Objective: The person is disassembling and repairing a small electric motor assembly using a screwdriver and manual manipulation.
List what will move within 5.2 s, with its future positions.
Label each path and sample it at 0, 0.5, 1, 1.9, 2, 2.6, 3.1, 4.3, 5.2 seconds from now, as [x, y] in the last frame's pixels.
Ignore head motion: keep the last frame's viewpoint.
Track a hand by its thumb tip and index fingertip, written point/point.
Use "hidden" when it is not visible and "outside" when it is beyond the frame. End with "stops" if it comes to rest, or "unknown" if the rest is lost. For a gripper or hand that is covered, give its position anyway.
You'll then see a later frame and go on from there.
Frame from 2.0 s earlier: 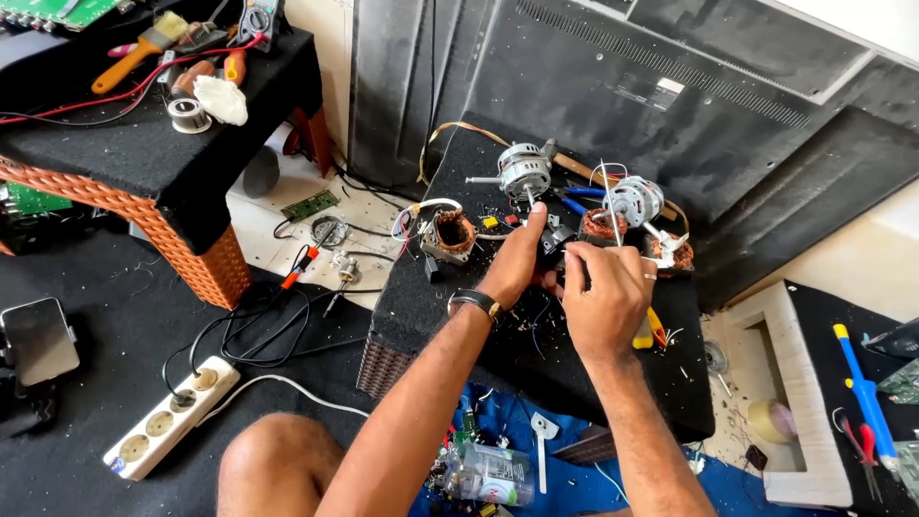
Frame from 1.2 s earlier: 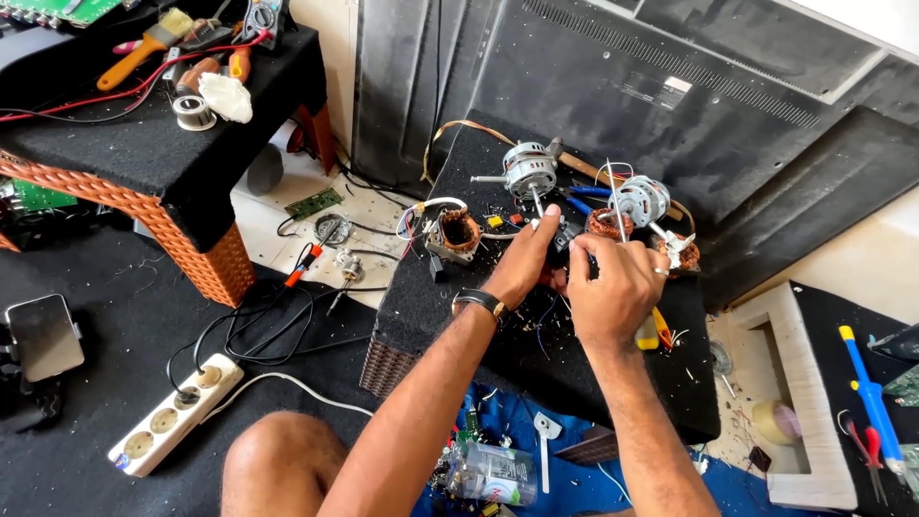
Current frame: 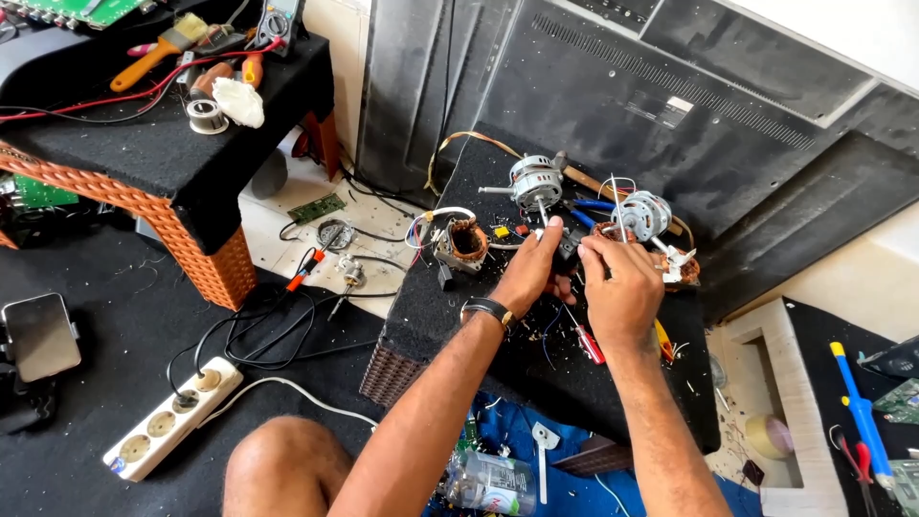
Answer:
small red-handled screwdriver: [582, 332] [582, 332] [582, 332] [582, 332] [582, 332] [582, 332] hidden [616, 321] [612, 297]
right hand: [581, 247]/[585, 241] [583, 247]/[587, 245] [577, 245]/[585, 247] [572, 238]/[582, 244] [569, 241]/[580, 244] [575, 245]/[581, 245] [576, 244]/[583, 246] [619, 334]/[635, 333] [621, 311]/[623, 291]

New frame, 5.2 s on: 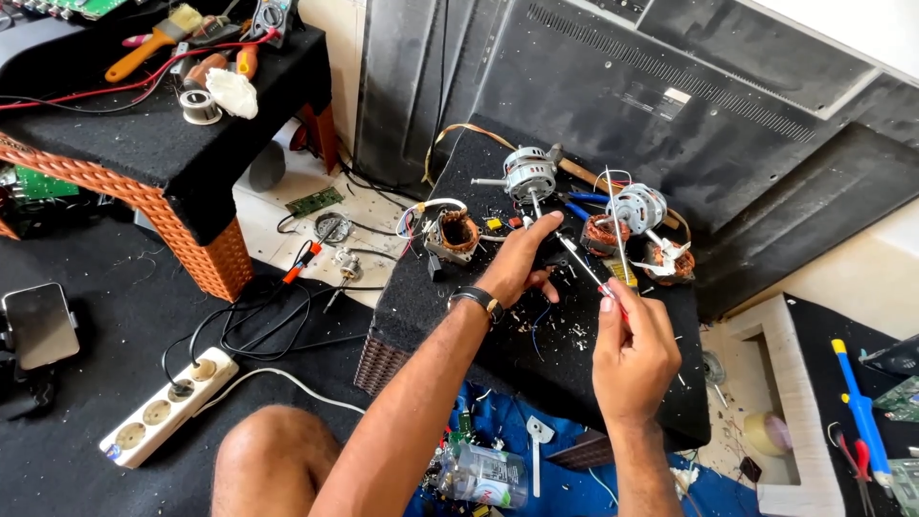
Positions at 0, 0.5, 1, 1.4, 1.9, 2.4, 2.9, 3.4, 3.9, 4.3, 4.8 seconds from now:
small red-handled screwdriver: [600, 286] [604, 285] [608, 289] [611, 292] [612, 293] [613, 290] [604, 300] [598, 295] [593, 297] [594, 303] [586, 295]
left hand: [553, 213]/[563, 244] [564, 217]/[557, 241] [573, 223]/[560, 244] [572, 229]/[558, 247] [571, 227]/[557, 247] [569, 228]/[558, 247] [573, 233]/[559, 252] [578, 237]/[560, 253] [575, 242]/[558, 258] stops
right hand: [611, 301]/[613, 280] [614, 294]/[613, 276] [616, 296]/[619, 294] [617, 293]/[621, 306] [606, 291]/[623, 291] [621, 283]/[620, 307] [613, 304]/[594, 329] [597, 298]/[596, 294] [585, 300]/[592, 297] [602, 305]/[584, 314] [588, 306]/[577, 296]

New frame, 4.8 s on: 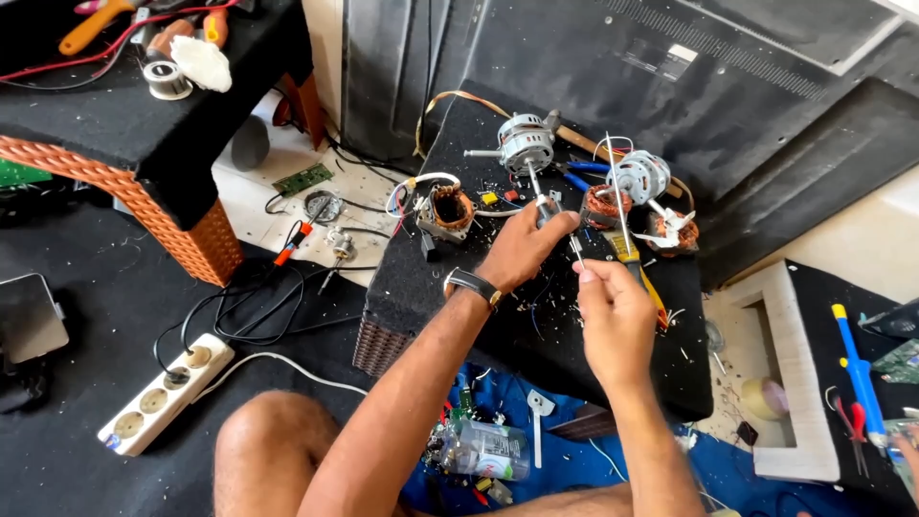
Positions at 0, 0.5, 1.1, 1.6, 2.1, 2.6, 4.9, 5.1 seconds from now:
small black motor assembly: [556, 230] [551, 225] [554, 228] [554, 229] [556, 238] [539, 217] [514, 189] [523, 191]
small red-handled screwdriver: [583, 267] [579, 261] [581, 266] [581, 266] [582, 279] [672, 304] [534, 282] [534, 282]
long screwdriver with yellow and black handle: [625, 233] [625, 233] [625, 233] [625, 233] [625, 233] [625, 233] [625, 233] [603, 279]
left hand: [572, 218]/[556, 231] [571, 212]/[554, 227] [575, 218]/[557, 231] [575, 222]/[557, 235] [580, 232]/[558, 242] [534, 175]/[548, 210] [526, 161]/[517, 172] [533, 158]/[528, 174]
right hand: [585, 278]/[574, 267] [583, 260]/[575, 249] [583, 264]/[577, 267] [582, 272]/[584, 264] [592, 277]/[579, 278] [674, 305]/[678, 270] unknown

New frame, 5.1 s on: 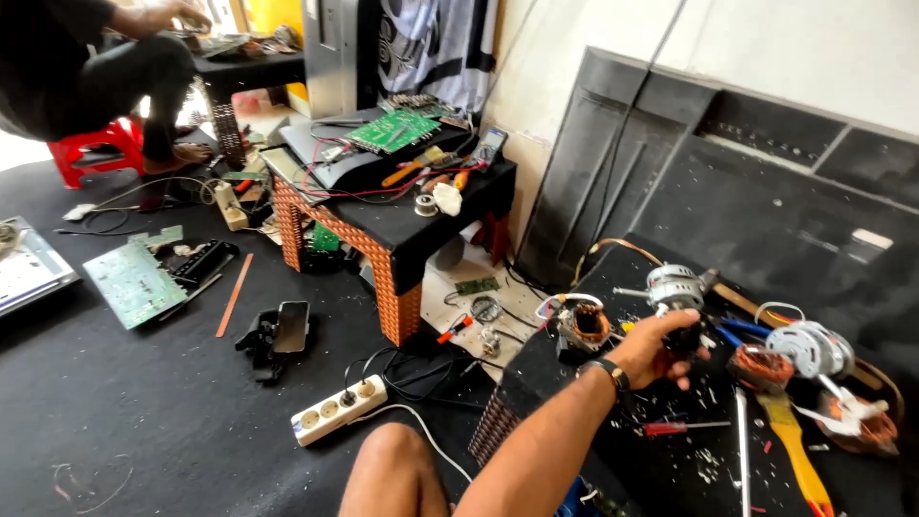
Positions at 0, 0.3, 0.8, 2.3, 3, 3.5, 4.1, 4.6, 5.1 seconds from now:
small black motor assembly: [682, 337] [686, 350] [695, 358] [699, 368] [691, 381] [698, 375] [687, 374] [680, 380] [676, 379]
small red-handled screwdriver: [681, 428] [681, 428] [681, 428] [681, 428] [681, 428] [681, 428] [696, 440] [683, 442] [700, 447]
long screwdriver with yellow and black handle: [764, 450] outside [724, 504] [742, 514] [791, 482] [833, 507] stops
left hand: [695, 310]/[690, 324] [696, 318]/[706, 338] [702, 326]/[709, 351] [718, 350]/[707, 358] [707, 348]/[709, 360] [713, 346]/[722, 370] [698, 342]/[707, 365] [688, 350]/[697, 368] [686, 348]/[696, 369]

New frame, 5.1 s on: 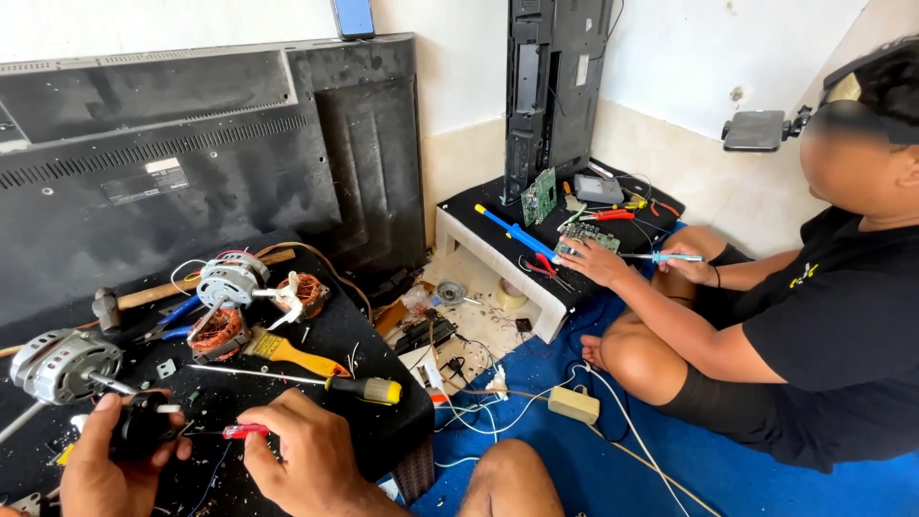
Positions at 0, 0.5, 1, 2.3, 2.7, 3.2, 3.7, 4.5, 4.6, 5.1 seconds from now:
small black motor assembly: [142, 427] [137, 425] [145, 421] [154, 417] [153, 414] [155, 411] [145, 420] [139, 422] [135, 427] [157, 426]
small red-handled screwdriver: [230, 432] [227, 428] [233, 429] [244, 432] [258, 426] [262, 426] [279, 406] [261, 391] stops
left hand: [105, 401]/[147, 396] [89, 395]/[136, 395] [96, 392]/[151, 392] [106, 390]/[147, 387] [105, 385]/[142, 379] [111, 381]/[145, 382] [91, 395]/[157, 398] [95, 392]/[147, 398] [85, 394]/[140, 397] [126, 390]/[174, 395]
right hand: [256, 437]/[244, 420] [248, 437]/[236, 420] [246, 437]/[247, 428] [250, 445]/[237, 432] [245, 436]/[251, 430] [249, 434]/[254, 437] [241, 437]/[240, 426] [224, 414]/[214, 405] [229, 411]/[221, 403] [221, 417]/[216, 409]

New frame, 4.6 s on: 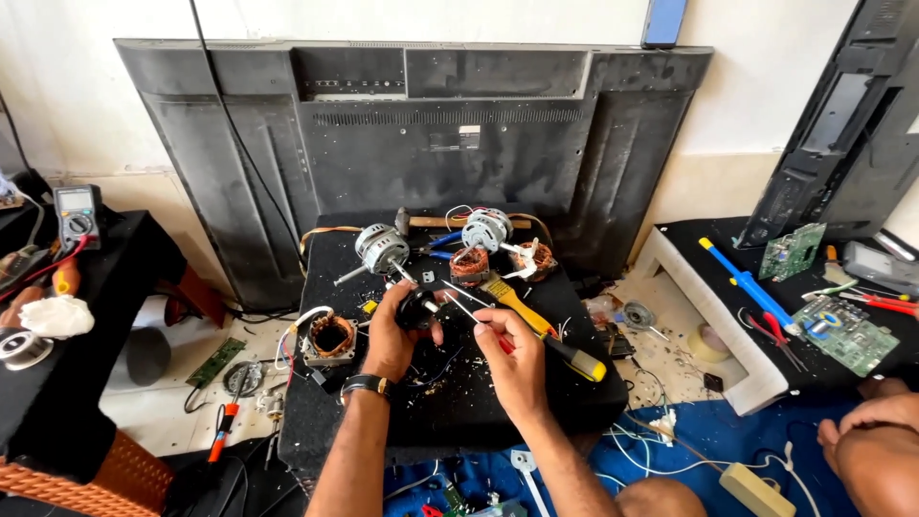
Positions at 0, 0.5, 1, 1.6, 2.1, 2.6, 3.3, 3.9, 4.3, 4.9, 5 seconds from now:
small red-handled screwdriver: [484, 326] [480, 330] [474, 328] [470, 332] [468, 325] [460, 326] [464, 321] [459, 316] stops
left hand: [401, 274]/[422, 292] [418, 283]/[439, 301] [414, 281]/[431, 295] [416, 282]/[433, 298] [433, 293]/[433, 306] [436, 295]/[436, 309] [434, 294]/[433, 306] stops
right hand: [478, 329]/[472, 320] [470, 331]/[466, 323] [469, 334]/[463, 320] [460, 342]/[459, 324] [471, 326]/[456, 331] [463, 331]/[454, 318] [467, 326]/[458, 314] [466, 323]/[452, 309] stops

